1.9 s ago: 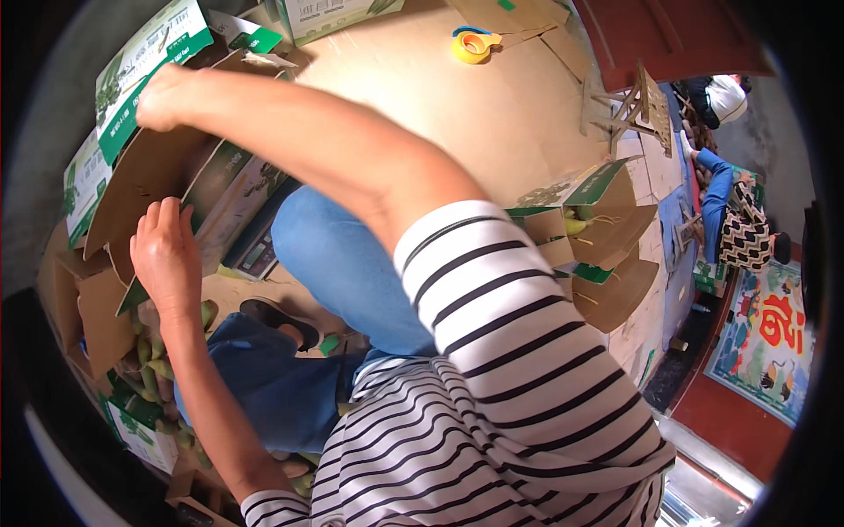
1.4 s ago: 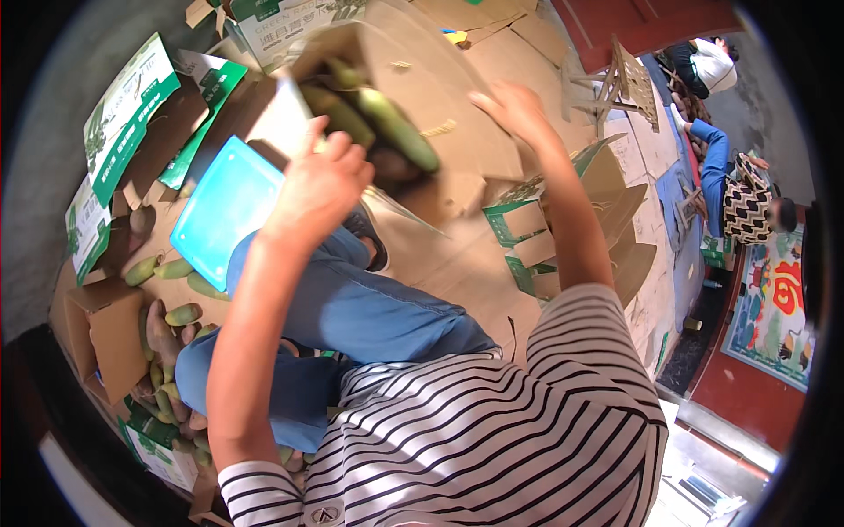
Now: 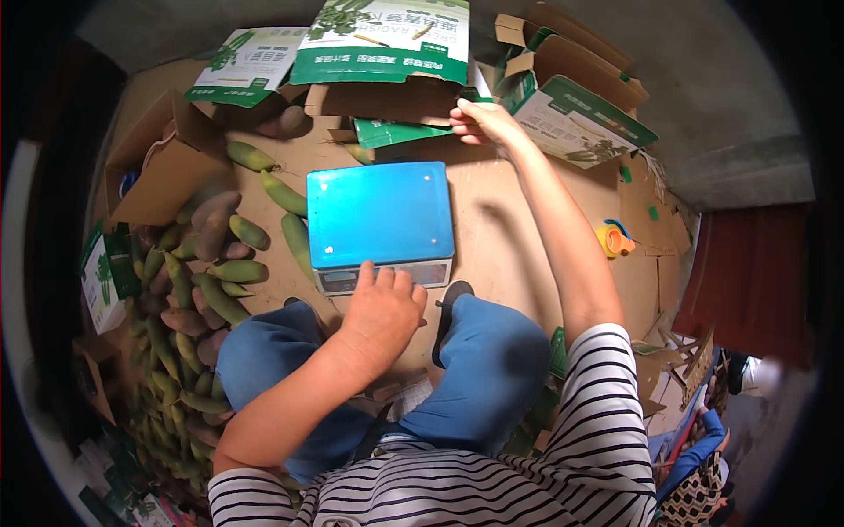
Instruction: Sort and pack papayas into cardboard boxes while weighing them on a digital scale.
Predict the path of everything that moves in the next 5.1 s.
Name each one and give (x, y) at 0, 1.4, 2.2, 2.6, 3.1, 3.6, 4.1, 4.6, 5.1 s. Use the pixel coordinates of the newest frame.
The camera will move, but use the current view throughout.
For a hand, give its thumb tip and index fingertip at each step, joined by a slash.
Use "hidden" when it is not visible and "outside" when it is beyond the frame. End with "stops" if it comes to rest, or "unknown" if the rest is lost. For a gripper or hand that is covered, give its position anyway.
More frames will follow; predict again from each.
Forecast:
green and white cardboard box: (385, 59) (254, 310) (242, 236) (265, 266) (279, 248) (291, 260) (288, 261) (277, 252) (281, 247)
long green papaya: (224, 302) (224, 302) (224, 302) (224, 302) (240, 290) (259, 220) (346, 231) stops
brownish-purple papaya: (185, 320) (185, 320) (185, 320) (185, 320) (185, 320) (185, 320) (185, 320) (187, 314) (206, 289)
left hand: (417, 323)/(409, 296) (360, 246)/(362, 233) (305, 288)/(258, 237) (268, 293)/(257, 289) (267, 306)/(258, 315) (255, 307)/(228, 266) (276, 245)/(261, 216) (203, 306)/(205, 318) (234, 318)/(213, 284)
right hand: (461, 101)/(457, 115) (434, 190)/(435, 182) (434, 260)/(421, 239) (425, 264)/(413, 230) (424, 268)/(420, 233) (422, 265)/(415, 235) (428, 266)/(424, 232) (425, 269)/(425, 234) (419, 270)/(415, 239)

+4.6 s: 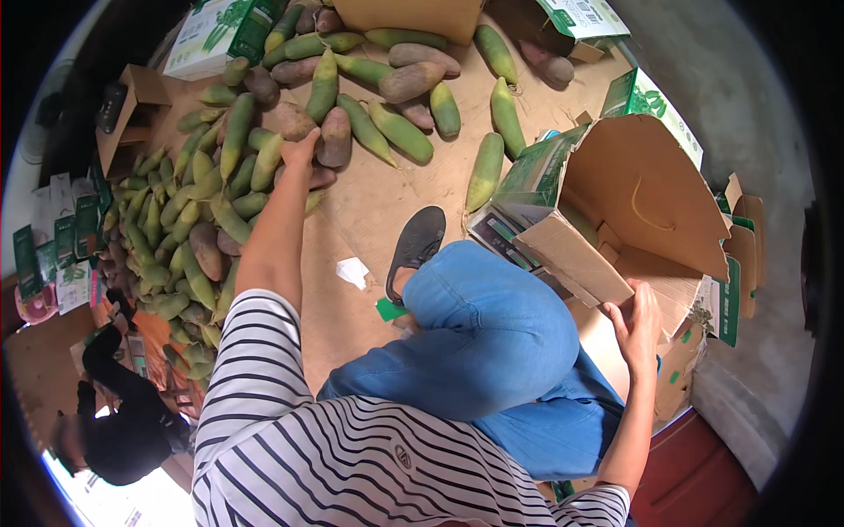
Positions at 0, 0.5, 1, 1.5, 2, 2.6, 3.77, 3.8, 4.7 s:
green and white cardboard box: (607, 217) (620, 226) (604, 228) (604, 221) (618, 227) (627, 232) (623, 227) (622, 229) (605, 219)
brownish-purple papaya: (291, 123) (453, 144) hidden hidden hidden hidden hidden hidden hidden
yellow-green papaya: (266, 161) (266, 161) (266, 161) (273, 166) (281, 173) (616, 245) stops
brownish-purple papaya: (318, 177) (318, 177) (318, 177) (318, 177) (318, 177) (318, 177) (402, 146) (445, 143) hidden
light green papaya: (311, 202) (311, 202) (311, 202) (311, 202) (311, 202) hidden hidden hidden (286, 233)
left hand: (315, 128)/(301, 139) (448, 200)/(433, 136) (439, 160)/(431, 133) (279, 159)/(279, 147) (259, 180)/(239, 164) (384, 178)/(382, 165) (431, 211)/(415, 132) (472, 217)/(468, 131) (294, 240)/(296, 222)
right hand: (607, 304)/(630, 282) (606, 302)/(625, 280) (607, 303)/(628, 283) (610, 306)/(632, 289) (595, 292)/(616, 278) (594, 283)/(615, 271) (605, 288)/(618, 280) (605, 289)/(618, 282) (619, 294)/(629, 280)

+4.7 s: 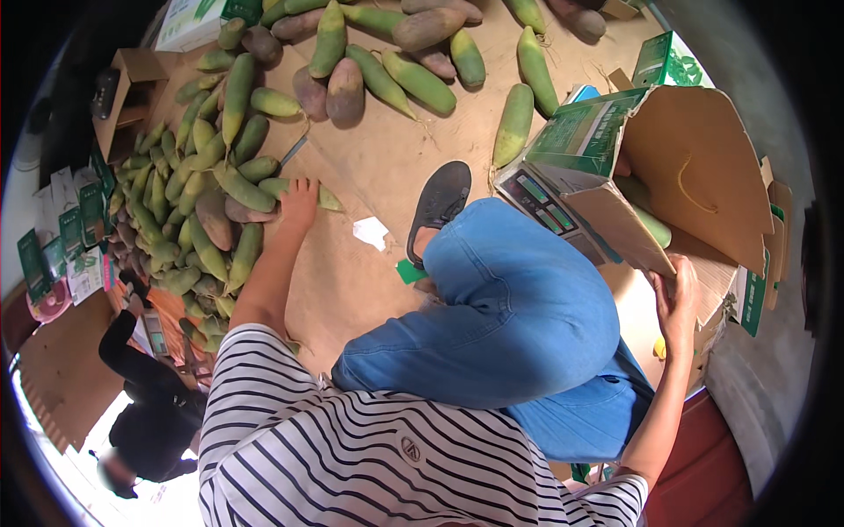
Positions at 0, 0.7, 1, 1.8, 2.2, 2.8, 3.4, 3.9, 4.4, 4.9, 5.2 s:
green and white cardboard box: (646, 191) (683, 210) (656, 200) (654, 194) (661, 194) (658, 185) (650, 187) (666, 200) (676, 204) (674, 202) (672, 212)
light green papaya: (301, 194) (543, 128) (658, 199) (658, 199) (658, 199) (658, 199) (658, 199) (658, 199) hidden hidden hidden
brownish-purple papaya: (346, 92) (346, 92) (346, 92) (354, 94) (393, 145) (638, 166) stops
green papaya with pale tip: (328, 41) (328, 41) (328, 41) (328, 41) (328, 41) (328, 41) (329, 38) (351, 88) (682, 180) (680, 226) (680, 226)
left hand: (310, 201)/(312, 182) (646, 226)/(637, 74) (475, 123)/(451, 91) (375, 108)/(340, 109) (392, 150)/(392, 147) (542, 117)/(529, 76) (336, 63)/(326, 71) (325, 103)/(339, 114) (635, 198)/(651, 131) (595, 241)/(625, 205) (669, 371)/(714, 348)

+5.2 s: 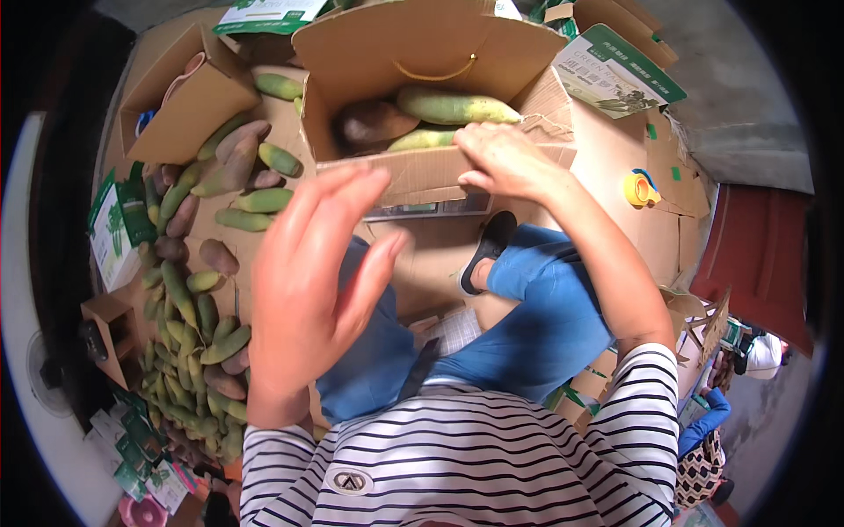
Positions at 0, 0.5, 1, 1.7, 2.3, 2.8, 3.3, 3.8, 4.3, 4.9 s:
green and white cardboard box: (435, 112) (442, 126) (433, 117) (453, 92) (490, 113) (497, 124) (489, 121) (489, 117) (493, 120) (494, 127)
green and white cardboard box: hidden hidden hidden hidden (599, 427) (599, 427) (581, 423) (582, 422) (570, 431) (572, 442)
left hand: (385, 237)/(379, 180) (459, 191)/(470, 119) (433, 151)/(436, 126) (442, 157)/(441, 130) (476, 166)/(472, 120) (468, 148)/(468, 110) (442, 133)/(457, 112) (437, 135)/(458, 117) (441, 138)/(463, 121) (448, 144)/(462, 127)
right hand: (467, 171)/(469, 142) (518, 96)/(527, 88) (679, 143)/(694, 75) (763, 366)/(782, 344) (585, 296)/(586, 290) (649, 427)/(653, 430) (599, 438)/(598, 442) (547, 429)/(550, 416) (533, 441)/(537, 442) (597, 461)/(594, 465)

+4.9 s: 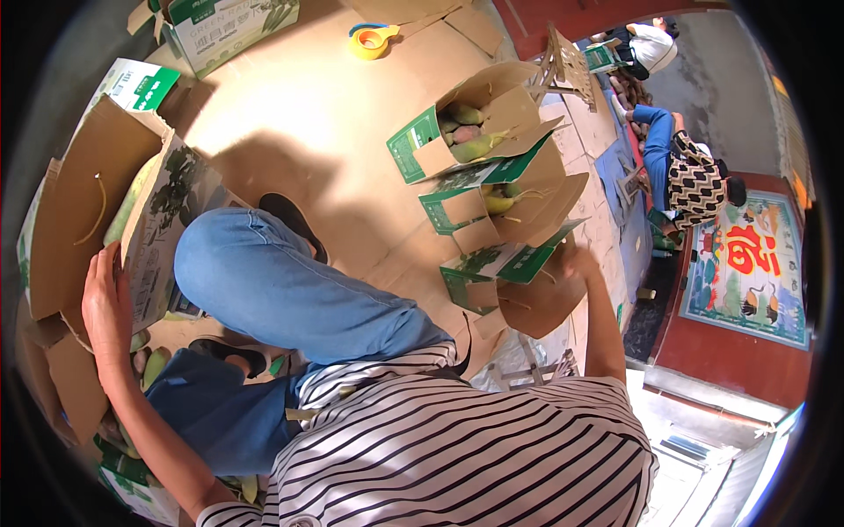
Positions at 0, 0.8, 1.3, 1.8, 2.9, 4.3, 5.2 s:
green and white cardboard box: (125, 211) (108, 216) (100, 218) (90, 235) (107, 198) (393, 87) (393, 87)
green and white cardboard box: (514, 279) (489, 284) (489, 284) (489, 284) hidden hidden hidden
green and white cardboard box: (501, 202) (483, 211) (473, 218) (466, 224) (489, 148) (489, 148) hidden
left hand: (115, 267)/(112, 243) (103, 271)/(100, 249) (108, 276)/(104, 249) (107, 281)/(101, 271) (139, 228)/(137, 222) (202, 204)/(198, 160) (240, 195)/(228, 165)
right hand: (559, 265)/(561, 269) (539, 232)/(548, 238) (501, 181)/(492, 173) (508, 184)/(504, 181) (95, 132)/(99, 130) (259, 499)/(154, 277) (146, 105)/(159, 111)

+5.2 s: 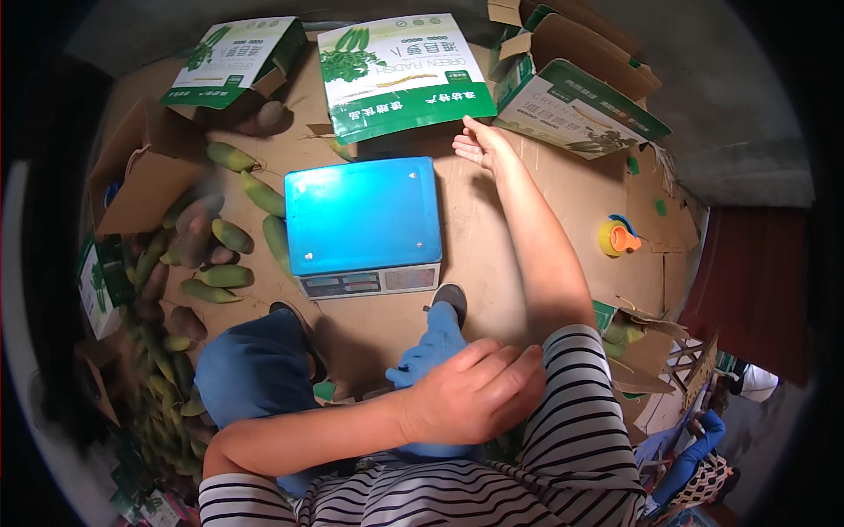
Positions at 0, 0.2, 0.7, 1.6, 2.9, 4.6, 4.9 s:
green and white cardboard box: (402, 79) (398, 75) (409, 82) (248, 300) (275, 241) (281, 237) (277, 230)
left hand: (514, 393)/(535, 375) (513, 385)/(526, 368) (489, 372)/(504, 348) (400, 336)/(374, 286) (242, 304)/(245, 306) (260, 273)/(259, 283) (246, 265)/(253, 275)
right hand: (461, 117)/(463, 131) (444, 105)/(438, 116) (425, 3)/(428, 10) (360, 327)/(344, 301) (369, 266)/(346, 247) (381, 267)/(367, 252) (383, 272)/(369, 258)

